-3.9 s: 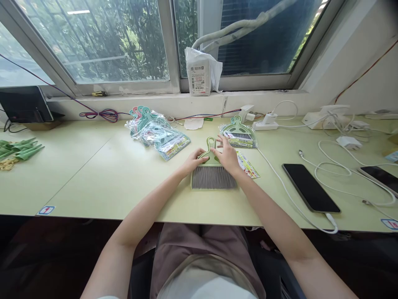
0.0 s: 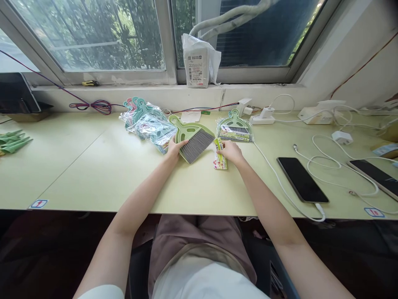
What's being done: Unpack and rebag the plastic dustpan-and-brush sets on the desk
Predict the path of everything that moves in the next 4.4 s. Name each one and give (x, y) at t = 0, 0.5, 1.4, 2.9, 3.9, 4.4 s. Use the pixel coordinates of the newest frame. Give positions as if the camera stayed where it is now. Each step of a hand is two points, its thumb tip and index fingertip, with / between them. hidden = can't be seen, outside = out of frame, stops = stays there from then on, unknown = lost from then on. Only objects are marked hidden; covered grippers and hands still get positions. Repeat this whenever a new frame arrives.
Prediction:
colorful printed label card: (220, 155) (217, 143) (198, 148) (198, 141) (203, 143) (203, 144)
left hand: (189, 141)/(181, 130) (190, 143)/(187, 136) (191, 139)/(189, 137) (189, 144)/(180, 127) (195, 147)/(187, 130) (196, 148)/(188, 132)
right hand: (218, 152)/(218, 147) (220, 137)/(221, 139) (204, 148)/(206, 148) (210, 141)/(217, 144) (207, 143)/(210, 142) (204, 145)/(212, 138)

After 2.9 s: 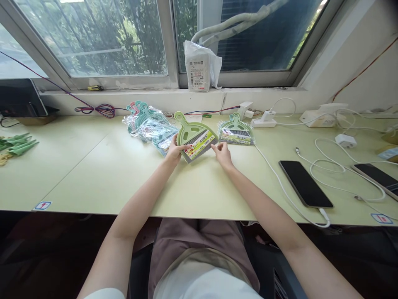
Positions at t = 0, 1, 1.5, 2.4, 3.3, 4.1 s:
green dustpan and brush set: (195, 138) (199, 140) (200, 141) (203, 141) (208, 139) (202, 147)
colorful printed label card: (199, 145) (204, 147) (204, 147) (208, 145) (213, 143) (207, 148)
clear plastic bag: (153, 130) (153, 130) (153, 130) (155, 130) (163, 135) (165, 141)
bagged light blue dustpan set: (165, 142) (165, 142) (165, 142) (170, 138) (175, 144) (166, 146)
left hand: (191, 147)/(181, 130) (197, 150)/(189, 133) (197, 151)/(190, 135) (175, 144)/(182, 140) (167, 138)/(175, 142) (173, 145)/(179, 138)
right hand: (211, 144)/(218, 147) (208, 146)/(211, 145) (205, 148)/(213, 141) (209, 147)/(218, 137) (214, 144)/(223, 134) (210, 149)/(214, 142)

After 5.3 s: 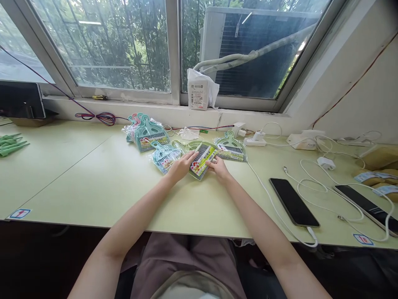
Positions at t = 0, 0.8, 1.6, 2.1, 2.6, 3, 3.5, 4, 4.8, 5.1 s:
green dustpan and brush set: (200, 156) (199, 149) (201, 151) (201, 151) (202, 152) (200, 150) stops
clear plastic bag: (190, 141) (197, 138) (200, 143) (201, 144) (202, 146) stops
left hand: (187, 162)/(198, 153) (190, 150)/(190, 148) (198, 157)/(198, 154) (199, 164)/(196, 156) (200, 164)/(196, 155) (198, 162)/(196, 154) (198, 161)/(194, 152) (199, 161)/(195, 153) (200, 158)/(203, 157) (195, 154)/(195, 154)
right hand: (204, 162)/(207, 156) (205, 158)/(209, 154) (206, 159)/(210, 156) (212, 156)/(210, 157) (218, 153)/(211, 156) (212, 154)/(212, 155) (210, 154)/(211, 154) (207, 158)/(210, 154) stops

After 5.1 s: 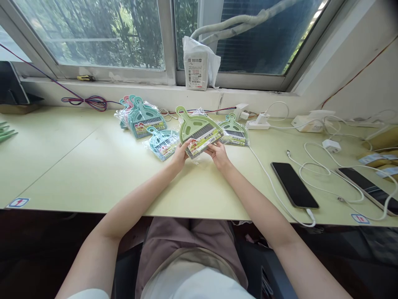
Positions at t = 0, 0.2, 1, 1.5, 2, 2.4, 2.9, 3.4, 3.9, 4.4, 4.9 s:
green dustpan and brush set: (199, 133) (200, 132) (199, 132) (198, 133) (198, 133) (199, 134) (196, 138) (182, 130) (193, 137) (193, 141) (195, 137)
colorful printed label card: (204, 140) (205, 139) (204, 140) (202, 140) (202, 140) (202, 141) (200, 143) (186, 133) (195, 142) stops
clear plastic bag: (200, 131) (200, 132) (200, 134) (199, 137) (199, 137) (199, 138) (198, 141) (185, 132) (193, 139) (194, 142) (196, 139)
left hand: (193, 139)/(193, 139) (197, 141)/(197, 140) (191, 137)/(196, 137) (198, 145)/(195, 137) (199, 147)/(197, 140) (199, 150)/(197, 142) (194, 150)/(194, 145) (179, 141)/(178, 137) (185, 148)/(185, 142) (189, 150)/(184, 148) (192, 149)/(191, 144)
right hand: (207, 143)/(211, 141) (207, 143)/(211, 140) (206, 143)/(210, 141) (206, 144)/(209, 141) (205, 144)/(209, 140) (205, 145)/(209, 140) (205, 143)/(203, 144) (220, 141)/(222, 128) (211, 143)/(208, 142) (211, 143)/(210, 145) (213, 141)/(213, 140)

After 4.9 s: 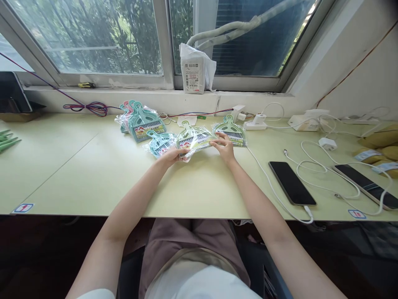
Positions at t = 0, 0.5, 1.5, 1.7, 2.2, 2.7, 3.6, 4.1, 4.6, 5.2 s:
green dustpan and brush set: (194, 139) (196, 140) (204, 130) (202, 130) (198, 131) stops
colorful printed label card: (196, 144) (198, 146) (204, 137) (203, 137) (199, 139) stops
clear plastic bag: (195, 141) (197, 143) (204, 133) (202, 133) (198, 134) stops
right hand: (211, 142)/(211, 141) (211, 143)/(215, 134) (218, 141)/(220, 139) (216, 141)/(218, 139) (212, 142)/(214, 140) (212, 142)/(212, 140) (208, 143)/(212, 141) (204, 147)/(213, 144) (208, 144)/(211, 143) (210, 140)/(213, 143)

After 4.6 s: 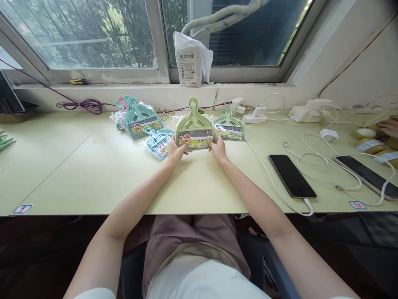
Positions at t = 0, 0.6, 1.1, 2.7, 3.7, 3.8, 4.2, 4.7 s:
right hand: (206, 139)/(210, 138) (208, 135)/(211, 138) (212, 133)/(212, 138) (283, 159)/(300, 156) (273, 166)/(292, 154) (274, 166)/(292, 155) (274, 166)/(294, 157) (273, 165)/(292, 160)

